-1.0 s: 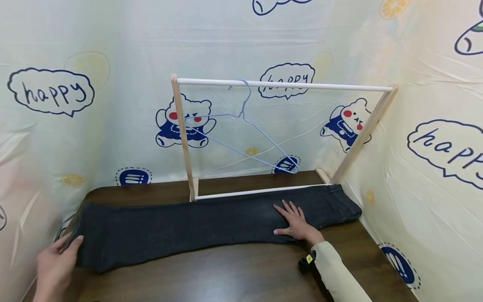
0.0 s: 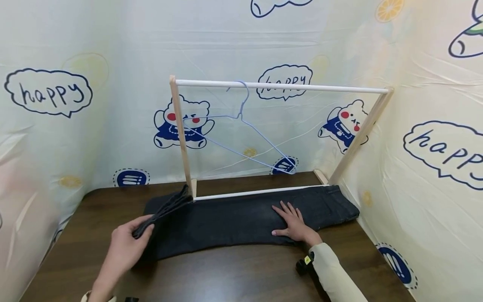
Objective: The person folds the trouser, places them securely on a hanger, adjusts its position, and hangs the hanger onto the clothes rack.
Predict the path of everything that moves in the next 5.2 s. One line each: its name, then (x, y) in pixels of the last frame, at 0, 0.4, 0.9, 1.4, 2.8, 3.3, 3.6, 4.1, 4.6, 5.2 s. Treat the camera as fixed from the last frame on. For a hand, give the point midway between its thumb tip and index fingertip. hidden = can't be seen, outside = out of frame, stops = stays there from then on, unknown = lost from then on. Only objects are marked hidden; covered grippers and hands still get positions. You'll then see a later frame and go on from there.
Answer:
dark gray trousers: (238, 220) (244, 219) (245, 220) (246, 220) (256, 215) (246, 217) (247, 215) (248, 214) (251, 214) (254, 214)
left hand: (145, 221) (166, 227) (168, 217) (174, 209) (226, 224) (206, 233) (190, 232) (175, 233) (180, 234) (187, 236)

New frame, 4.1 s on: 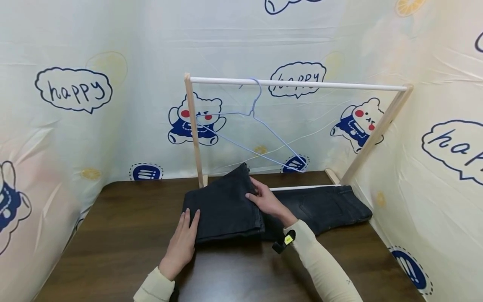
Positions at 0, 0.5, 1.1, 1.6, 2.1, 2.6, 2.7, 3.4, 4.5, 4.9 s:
dark gray trousers: (258, 211) (261, 212) (263, 211) (265, 210) (267, 210) (270, 211) (270, 211) (273, 210) (277, 209) (279, 209)
left hand: (187, 227) (192, 228) (198, 230) (197, 231) (199, 229) (202, 228) (203, 228) (208, 226) (208, 225) (213, 225)
right hand: (238, 184) (242, 184) (246, 183) (251, 183) (255, 184) (263, 183) (264, 184) (274, 182) (285, 180) (291, 181)

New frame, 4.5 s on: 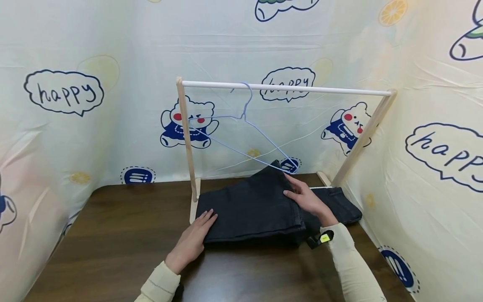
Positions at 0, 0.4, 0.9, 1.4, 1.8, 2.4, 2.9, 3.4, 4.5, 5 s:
dark gray trousers: (269, 211) (271, 210) (274, 211) (275, 212) (276, 210) (277, 210) (280, 211) (281, 212) (282, 217) (282, 218)
left hand: (200, 227) (205, 228) (212, 233) (216, 236) (215, 236) (217, 233) (221, 234) (222, 235) (228, 240) (227, 243)
right hand: (276, 182) (282, 183) (289, 182) (291, 183) (292, 181) (296, 181) (305, 184) (310, 184) (313, 202) (311, 207)

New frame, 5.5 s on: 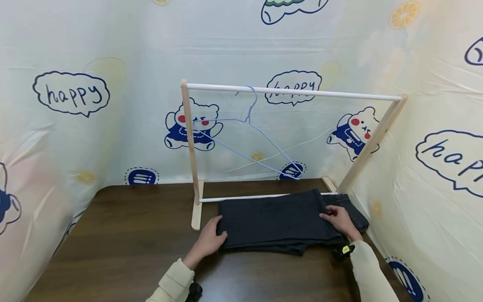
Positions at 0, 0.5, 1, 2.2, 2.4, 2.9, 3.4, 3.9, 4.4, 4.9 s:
dark gray trousers: (285, 221) (285, 222) (284, 223) (278, 225) (275, 225) (270, 225) (262, 228) (254, 229) (241, 232) (221, 233)
left hand: (217, 224) (213, 221) (213, 222) (207, 219) (204, 219) (197, 220) (188, 220) (178, 222) (163, 226) (142, 227)
right hand: (316, 213) (317, 213) (316, 214) (311, 218) (310, 217) (305, 218) (299, 220) (292, 222) (281, 224) (265, 225)

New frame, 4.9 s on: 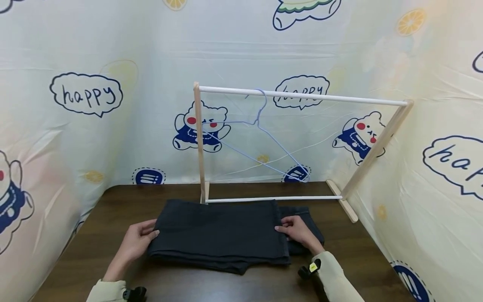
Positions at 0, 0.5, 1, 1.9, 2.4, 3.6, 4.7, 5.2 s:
dark gray trousers: (228, 234) (213, 236) (213, 239) (215, 238) (219, 231) (236, 230) (232, 235) (232, 235)
left hand: (150, 226) (132, 228) (131, 239) (162, 244) (168, 241) (176, 246) stops
right hand: (271, 226) (259, 227) (255, 227) (252, 216) (256, 198) (288, 198) (288, 219) (289, 221)

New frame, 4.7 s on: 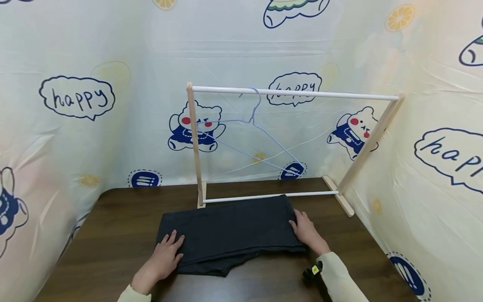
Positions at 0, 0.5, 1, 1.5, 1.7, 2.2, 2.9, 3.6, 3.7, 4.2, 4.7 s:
left hand: (177, 248) (177, 245) (177, 244) (171, 229) (173, 229) (175, 231) (175, 231) (186, 261) (185, 264) (182, 262) (184, 252)
right hand: (285, 216) (287, 218) (287, 219) (285, 220) (267, 232) (262, 250) (265, 245) (264, 246) stops

